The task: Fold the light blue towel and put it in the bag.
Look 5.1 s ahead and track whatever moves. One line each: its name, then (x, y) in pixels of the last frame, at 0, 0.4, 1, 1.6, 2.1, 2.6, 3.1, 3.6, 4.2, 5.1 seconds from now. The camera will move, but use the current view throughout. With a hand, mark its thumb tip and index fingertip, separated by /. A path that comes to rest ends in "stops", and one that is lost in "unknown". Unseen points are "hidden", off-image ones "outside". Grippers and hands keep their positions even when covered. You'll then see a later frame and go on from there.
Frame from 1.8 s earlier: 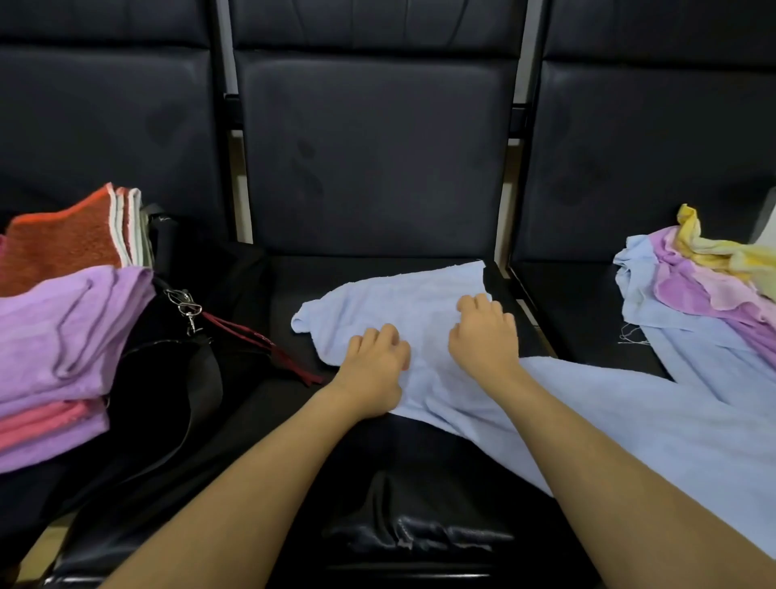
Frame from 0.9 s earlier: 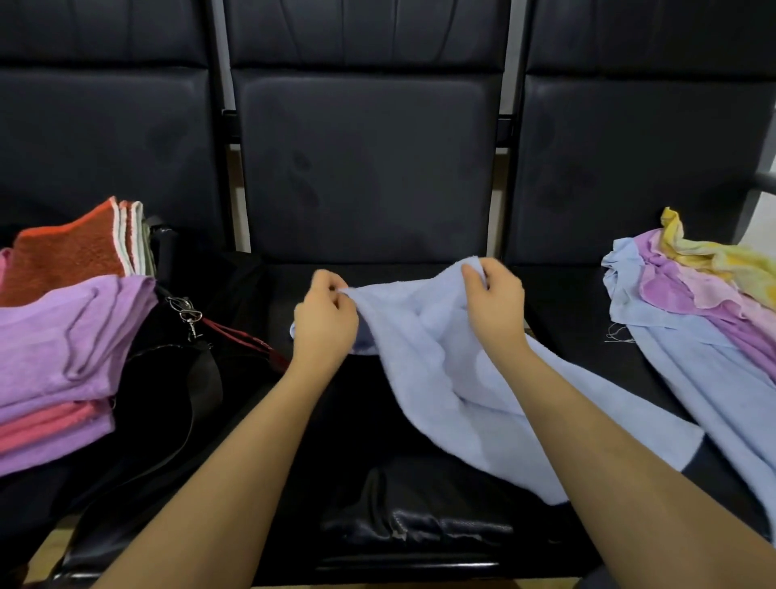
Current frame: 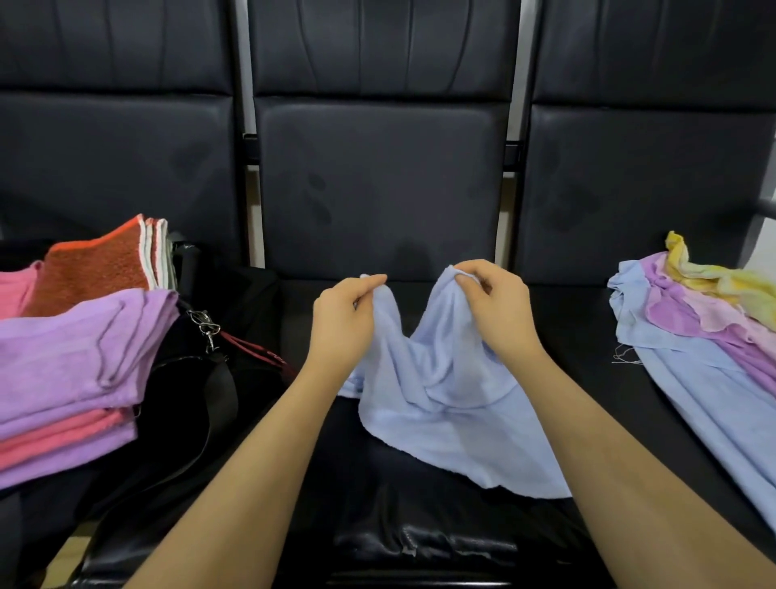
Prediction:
light blue towel: (443, 401) (446, 400) (441, 402) (439, 325) (407, 294) (409, 278) (406, 241) (402, 267) (400, 299) (413, 326)
left hand: (363, 283)/(378, 269) (411, 299)/(415, 304) (339, 271)/(349, 258) (347, 170)/(329, 91) (216, 44)/(235, 25) (213, 65)/(242, 52) (183, 55)/(181, 26) (186, 78)/(206, 88) (201, 155)/(218, 158) (290, 244)/(308, 221)
right hand: (463, 275)/(449, 272) (421, 287)/(411, 272) (445, 260)/(444, 295) (511, 152)/(509, 123) (596, 56)/(579, 53) (648, 14)/(638, 5) (636, 85)/(640, 60) (629, 75)/(619, 82) (613, 143)/(589, 151) (552, 236)/(540, 223)

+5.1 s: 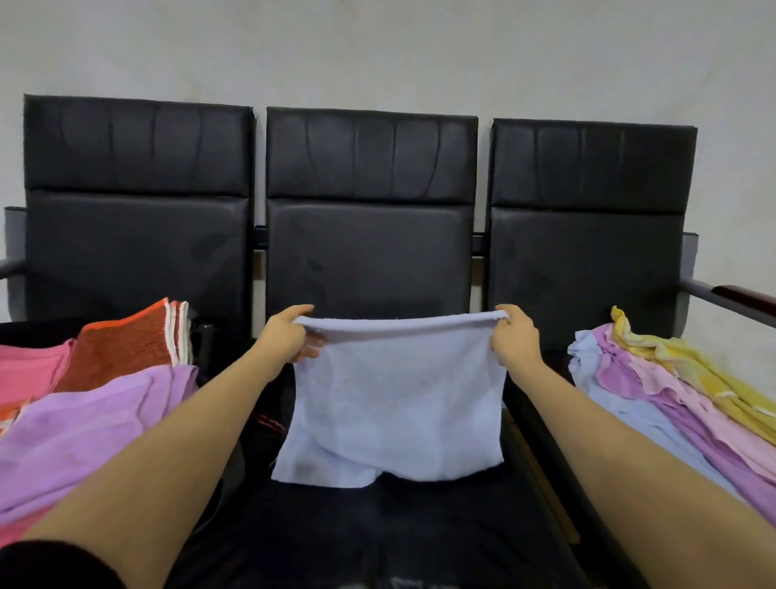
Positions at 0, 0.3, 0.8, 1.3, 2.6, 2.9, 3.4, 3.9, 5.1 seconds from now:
light blue towel: (398, 395) (393, 389) (392, 286) (398, 419) (390, 436) (389, 436) (404, 444) (397, 442) (423, 459)
left hand: (298, 327)/(312, 307) (316, 307)/(326, 294) (302, 269)/(310, 252) (288, 369)/(303, 383) (310, 402)/(310, 381) (329, 423)/(311, 412) (321, 439)/(312, 411) (316, 422)/(326, 409) (408, 423)/(418, 421)
right hand: (506, 320)/(497, 308) (490, 306)/(477, 295) (496, 267)/(487, 255) (511, 358)/(498, 374) (447, 392)/(450, 370) (401, 420)/(397, 397) (414, 433)/(412, 406) (396, 443)/(402, 411) (443, 431)/(456, 425)

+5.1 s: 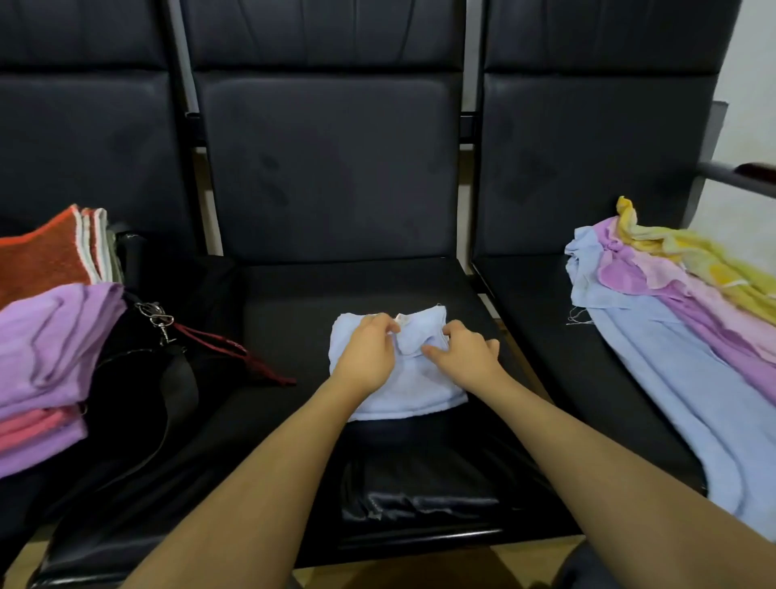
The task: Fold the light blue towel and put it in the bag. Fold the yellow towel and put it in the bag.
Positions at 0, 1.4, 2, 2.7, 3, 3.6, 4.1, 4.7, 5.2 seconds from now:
light blue towel: (406, 370) (382, 362) (225, 295) outside outside outside outside outside hidden
left hand: (387, 334)/(399, 331) (349, 348)/(347, 331) (193, 276)/(194, 244) outside outside outside outside (277, 237)/(291, 230) (602, 290)/(610, 289)
right hand: (427, 340)/(442, 334) (408, 333)/(424, 326) (290, 238)/(321, 225) outside outside outside outside (356, 224)/(353, 228) (678, 292)/(663, 305)

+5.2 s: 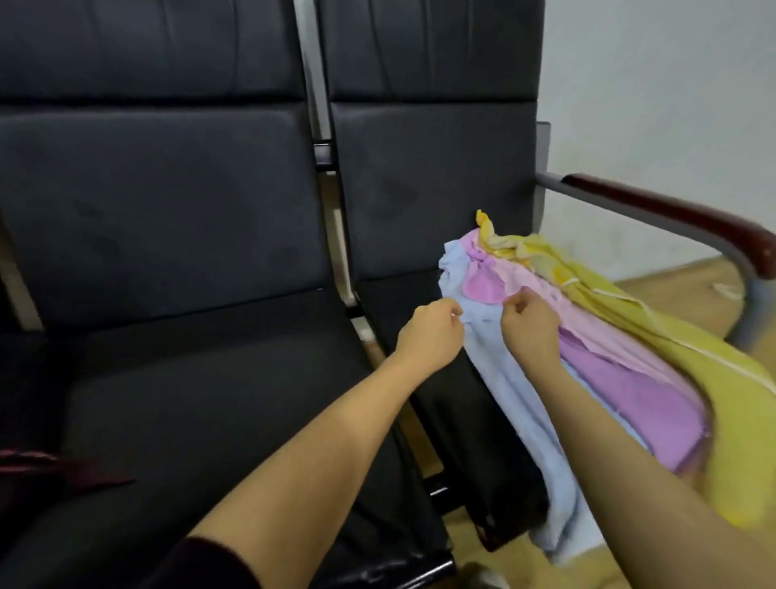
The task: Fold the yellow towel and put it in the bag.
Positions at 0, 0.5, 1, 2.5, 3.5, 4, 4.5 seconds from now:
yellow towel with white trim: (661, 340) (661, 340) (672, 324) (521, 427) (347, 417) (261, 431) (268, 436)
left hand: (451, 316)/(461, 312) (549, 305)/(559, 293) (538, 314)/(537, 310) (299, 285)/(320, 274) (273, 441)/(269, 421) (222, 419)/(234, 399) (242, 431)/(252, 429)
right hand: (516, 307)/(507, 319) (591, 321)/(618, 309) (555, 311)/(584, 325) (365, 330)/(362, 312) (278, 412)/(288, 369) (286, 361)/(294, 344) (305, 368)/(315, 377)

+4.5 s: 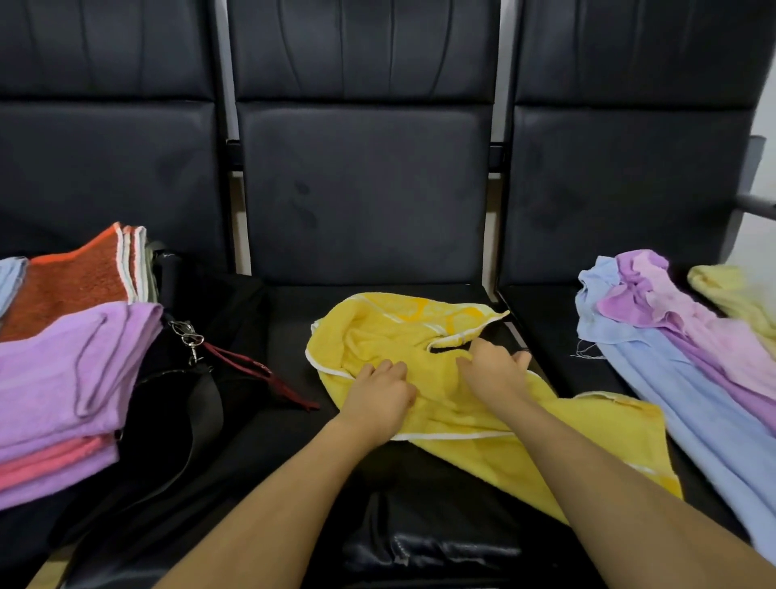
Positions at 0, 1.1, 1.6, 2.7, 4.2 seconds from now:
yellow towel with white trim: (467, 391) (471, 390) (447, 396) (413, 397) (396, 232)
left hand: (409, 391)/(413, 392) (391, 351)/(401, 341) (319, 311)/(329, 303) (286, 267)/(298, 262) (179, 73)/(210, 26)
right hand: (464, 350)/(472, 360) (457, 318)/(481, 348) (459, 291)/(463, 321) (451, 265)/(446, 291) (625, 17)/(621, 12)

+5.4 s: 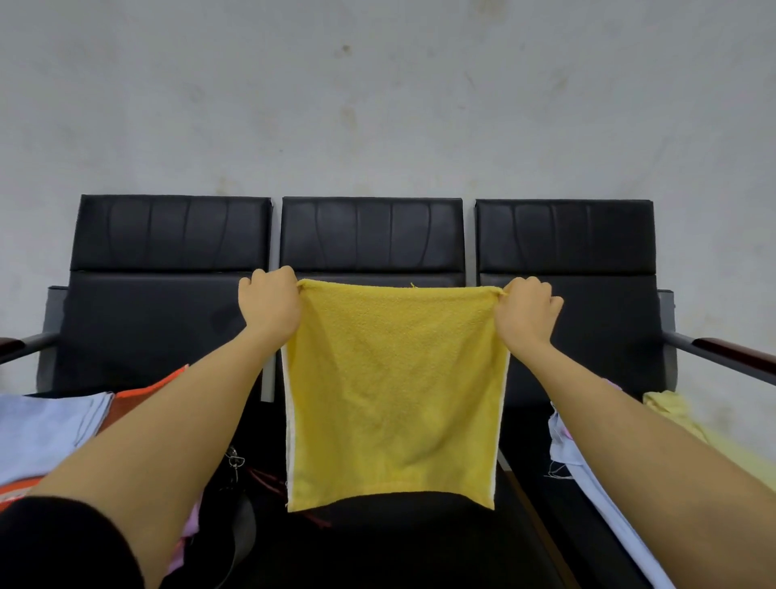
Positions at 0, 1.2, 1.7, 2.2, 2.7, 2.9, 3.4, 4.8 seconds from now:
yellow towel with white trim: (395, 391) (400, 360) (400, 480) (400, 502) (396, 499) (394, 497) (425, 513) (424, 509)
left hand: (281, 282)/(288, 288) (308, 345)/(316, 333) (298, 436)/(308, 451) (316, 449)/(310, 455) (326, 457)/(315, 447) (329, 483)/(328, 474) (336, 508)/(316, 495) (445, 542)/(427, 497)
right hand: (514, 294)/(507, 298) (491, 340)/(486, 330) (495, 421)/(486, 435) (483, 435)/(484, 440) (450, 438)/(451, 416) (413, 462)/(410, 443) (438, 492)/(437, 483) (456, 482)/(473, 523)

